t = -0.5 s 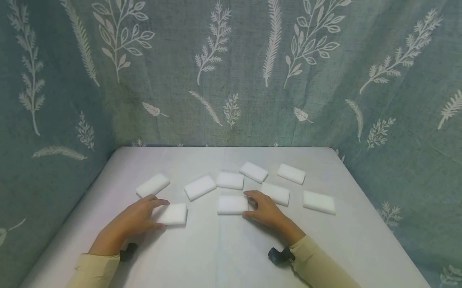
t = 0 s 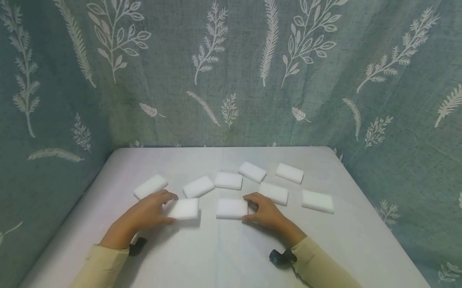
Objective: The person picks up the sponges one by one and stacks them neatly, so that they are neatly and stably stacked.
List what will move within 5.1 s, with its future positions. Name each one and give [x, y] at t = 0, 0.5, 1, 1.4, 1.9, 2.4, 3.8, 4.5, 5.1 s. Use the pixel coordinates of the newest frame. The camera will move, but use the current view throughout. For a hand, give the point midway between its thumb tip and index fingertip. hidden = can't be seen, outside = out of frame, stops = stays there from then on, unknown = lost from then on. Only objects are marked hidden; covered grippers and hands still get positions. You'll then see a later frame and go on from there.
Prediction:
white rectangular sponge: [183, 210] [204, 207] [220, 210] [225, 210] [229, 209] stops
white rectangular sponge: [232, 209] [232, 213] [236, 214] [232, 221] stops
left hand: [172, 210] [195, 208] [209, 210] [214, 210] [218, 210] [221, 210] [219, 208] [218, 210] [197, 195]

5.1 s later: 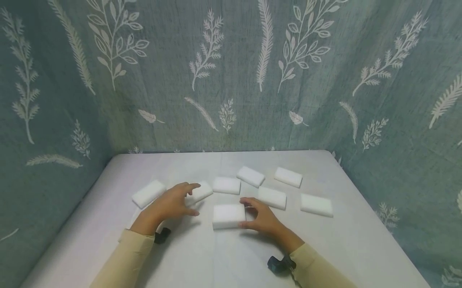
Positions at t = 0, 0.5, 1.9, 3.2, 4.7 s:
white rectangular sponge: [198, 193] [198, 193] [195, 197] [202, 197] [227, 207]
left hand: [195, 199] [187, 190] [181, 197] [190, 198] [213, 209]

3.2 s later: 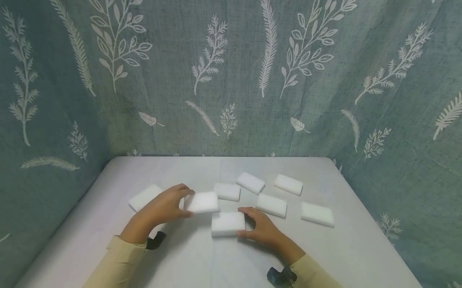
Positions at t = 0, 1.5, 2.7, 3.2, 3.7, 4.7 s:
white rectangular sponge: [201, 202] [227, 214] [229, 217] stops
left hand: [189, 204] [213, 216] [215, 218] [214, 217] [186, 211] [145, 196]

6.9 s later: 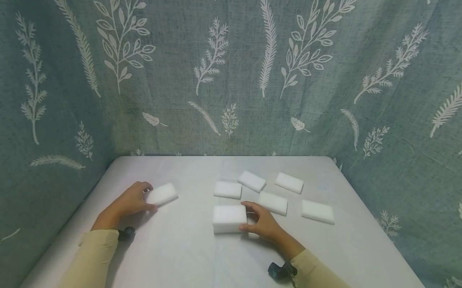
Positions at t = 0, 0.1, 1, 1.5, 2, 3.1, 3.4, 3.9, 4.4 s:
white rectangular sponge: [162, 195] [164, 195] [179, 196] [189, 195] [202, 197] [221, 204] [225, 206] [229, 209] [230, 209]
left hand: [151, 198] [152, 198] [168, 198] [177, 197] [190, 199] [209, 206] [213, 208] [217, 210] [218, 212]

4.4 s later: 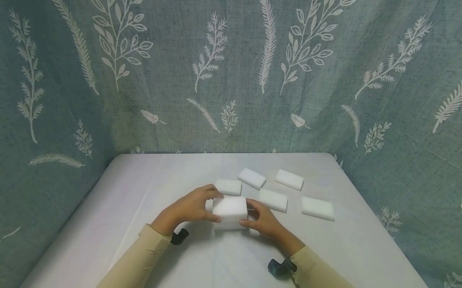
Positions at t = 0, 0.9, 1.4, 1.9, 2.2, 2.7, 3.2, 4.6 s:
white rectangular sponge: [318, 208] [318, 208] [318, 208] [318, 208] [318, 208] [318, 208] [315, 208] [279, 200]
right hand: [235, 210] [235, 210] [238, 209] [269, 198] [294, 199] [310, 203] [311, 208] [277, 199]

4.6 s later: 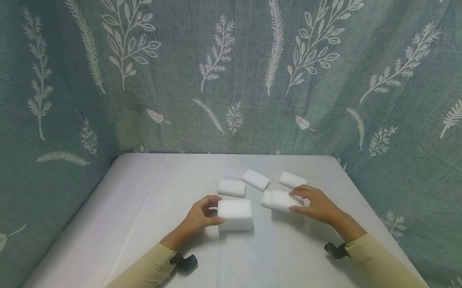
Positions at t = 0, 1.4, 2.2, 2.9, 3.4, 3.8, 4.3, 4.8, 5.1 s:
white rectangular sponge: [287, 202] [252, 204] [239, 205] stops
right hand: [283, 201] [249, 204] [235, 204] [232, 204] [232, 204] [232, 204] [249, 203] [268, 200] [272, 201]

